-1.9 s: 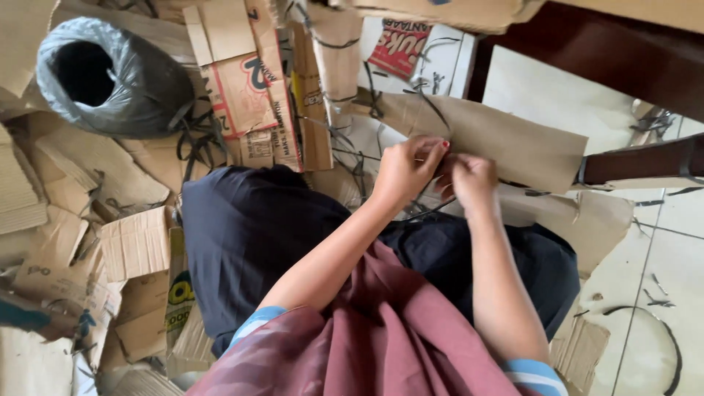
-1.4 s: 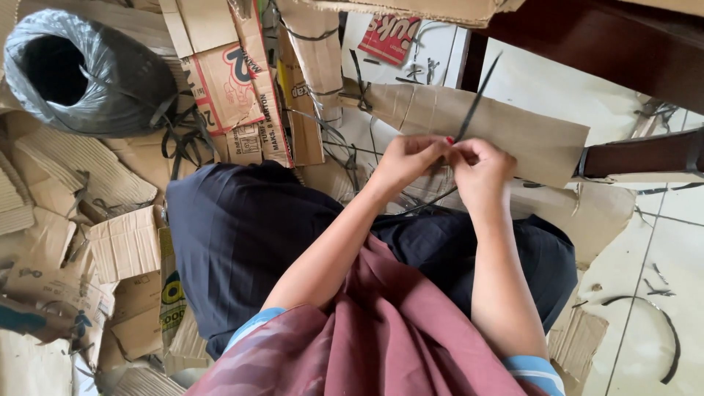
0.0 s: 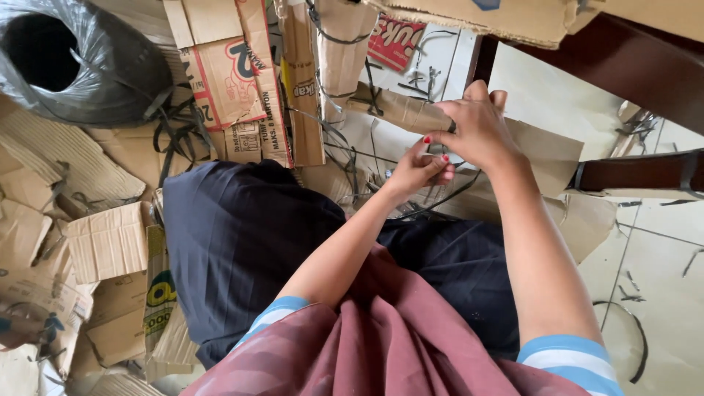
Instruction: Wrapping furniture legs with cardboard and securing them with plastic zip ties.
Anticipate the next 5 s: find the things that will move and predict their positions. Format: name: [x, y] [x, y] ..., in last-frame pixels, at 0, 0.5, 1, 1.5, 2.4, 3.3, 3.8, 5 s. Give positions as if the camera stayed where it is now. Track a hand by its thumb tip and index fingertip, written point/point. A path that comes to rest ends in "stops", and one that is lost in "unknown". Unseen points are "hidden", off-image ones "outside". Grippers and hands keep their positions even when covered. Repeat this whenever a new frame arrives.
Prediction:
black plastic tie strip: [444, 148] [439, 161] [433, 156] [434, 155] [452, 125] [451, 127] [450, 130] [443, 136]
left hand: [445, 157]/[434, 139] [447, 161]/[446, 168] [429, 169]/[430, 169] [424, 176]/[425, 185] [441, 135]/[442, 122] [441, 127]/[443, 124] [441, 148]/[431, 133] [429, 172]/[430, 175]
right hand: [423, 138]/[439, 111] [429, 150]/[441, 96] [431, 135]/[447, 114] [435, 133]/[451, 128] [451, 138]/[449, 142] [456, 136]/[447, 138] [455, 148]/[452, 148] [456, 102]/[460, 110]

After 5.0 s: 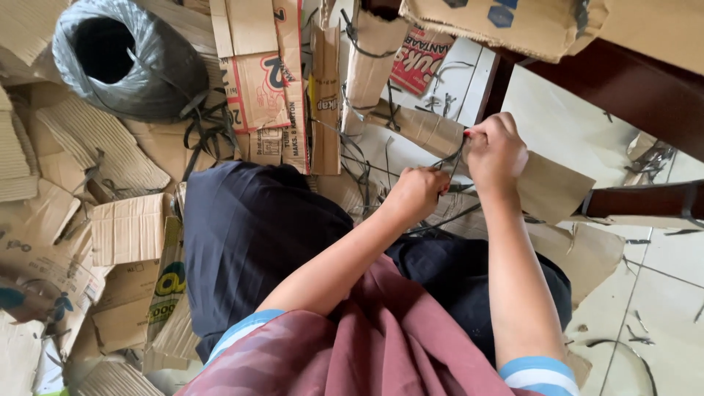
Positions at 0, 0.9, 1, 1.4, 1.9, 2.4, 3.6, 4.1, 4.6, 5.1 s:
black plastic tie strip: [455, 156] [462, 138] [466, 130] [465, 135] [462, 135] [467, 129] [462, 118] [468, 135] stops
black plastic tie strip: hidden hidden hidden hidden hidden hidden hidden hidden [368, 182] [381, 202]
long brown cardboard wrap: [493, 158] [493, 158] [493, 158] [493, 158] [493, 158] [496, 142] [496, 151] stops
left hand: [440, 189]/[442, 192] [449, 140]/[463, 128] [459, 141]/[466, 133] [459, 136]/[465, 132] [459, 130]/[455, 125] [460, 139]/[458, 115] [454, 147]/[451, 134] [382, 249]/[383, 239] [385, 243]/[386, 245] [374, 224]/[372, 225]
right hand: [469, 125]/[473, 132] [470, 125]/[474, 136] [465, 130]/[471, 140] [474, 129]/[471, 131] [462, 146]/[460, 141] [471, 139]/[469, 137] [470, 110]/[471, 106] [460, 222]/[457, 211] [372, 196]/[383, 187] [393, 224]/[395, 219]

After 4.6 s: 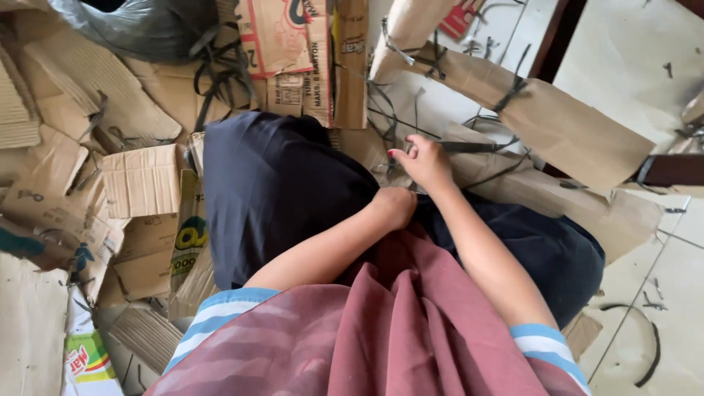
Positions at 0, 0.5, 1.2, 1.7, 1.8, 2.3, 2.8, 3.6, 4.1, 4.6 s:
black plastic tie strip: [391, 137] [411, 159] [404, 135] [399, 131] [401, 146] [443, 163] [531, 169] [556, 173] [559, 174] [547, 135]
dark wooden furniture piece: [673, 169] [673, 169] [673, 169] [673, 169] [673, 169] [673, 169] [673, 169] outside outside outside
left hand: [403, 203]/[404, 206] [405, 183]/[399, 184] [402, 159]/[397, 157] [398, 159]/[390, 164] [397, 165]/[387, 167] [426, 179]/[428, 179] [398, 180]/[392, 175] [417, 36]/[424, 2] outside [460, 70]/[453, 62]
right hand: [395, 153]/[406, 143] [422, 183]/[423, 179] [450, 193]/[454, 181] [434, 170]/[434, 169] [432, 168]/[433, 165] [445, 151]/[447, 154] [595, 143]/[604, 140] [577, 134]/[586, 132] [581, 124]/[590, 119] [572, 103]/[576, 111]

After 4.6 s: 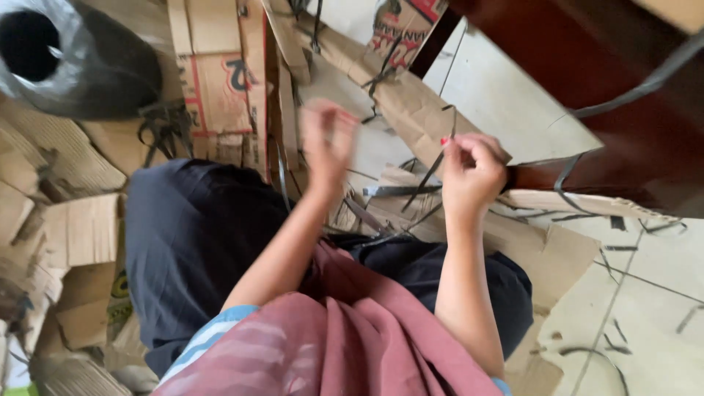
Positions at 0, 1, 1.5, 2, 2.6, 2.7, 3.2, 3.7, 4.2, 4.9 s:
black plastic tie strip: [435, 167] [428, 176] [428, 166] [414, 180] [439, 153] [439, 150] [435, 154] [434, 154] [436, 157] [425, 166]
long brown cardboard wrap: [405, 105] [393, 102] [393, 103] [380, 106] stops
left hand: [349, 112]/[341, 106] [430, 171]/[425, 159] [430, 178]/[432, 180] [406, 202]/[408, 207] [424, 154]/[433, 156] [430, 162]/[436, 158] [432, 155]/[438, 157] [427, 151]/[427, 146] [419, 168]/[422, 129] [421, 174]/[424, 168]
right hand: [448, 138]/[452, 145] [428, 159]/[456, 143] [428, 155]/[453, 139] [418, 155]/[431, 132] [441, 160]/[438, 157] [439, 161]/[437, 159] [428, 174]/[429, 153] [436, 162]/[428, 161] [437, 169]/[437, 168] [440, 166]/[432, 165]

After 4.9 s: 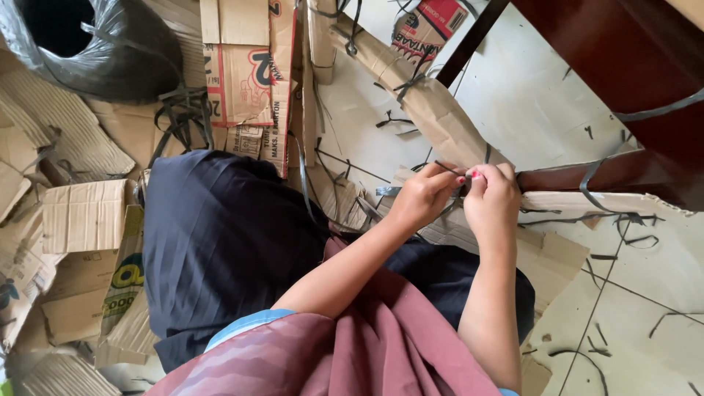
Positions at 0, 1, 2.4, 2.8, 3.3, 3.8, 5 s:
black plastic tie strip: [464, 176] [465, 169] [480, 157] [476, 156] [481, 157] [474, 176] [472, 159]
left hand: [461, 184]/[465, 178] [458, 178]/[457, 180] [486, 198]/[484, 167] [466, 161]/[464, 150] [474, 163]/[482, 148] [483, 153]/[484, 154] [466, 158]/[462, 157]
right hand: [476, 178]/[469, 176] [495, 145]/[490, 150] [493, 143]/[501, 124] [479, 196]/[483, 181] [470, 178]/[466, 175] [471, 189]/[468, 179] [476, 162]/[476, 163]

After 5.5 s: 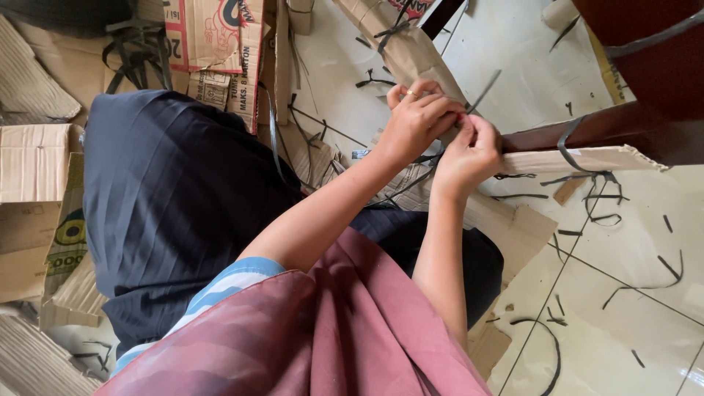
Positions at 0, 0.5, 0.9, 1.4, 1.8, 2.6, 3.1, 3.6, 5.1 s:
black plastic tie strip: [468, 110] [470, 114] [468, 117] [472, 113] [472, 115] [476, 113] [477, 113] [475, 114] [479, 120]
left hand: [460, 112]/[461, 110] [461, 113]/[453, 109] [461, 117]/[459, 111] [466, 114]/[462, 108] [467, 117]/[464, 114] [470, 117]/[466, 116] [472, 119]/[472, 115] [470, 123]/[470, 122] [461, 127]/[465, 122]
right hand: [463, 111]/[466, 119] [459, 123]/[465, 123] [459, 132]/[485, 116] [451, 141]/[467, 145] [459, 123]/[462, 124] [473, 120]/[474, 123] [478, 122]/[475, 120] [475, 129]/[473, 127] [473, 133]/[474, 133]

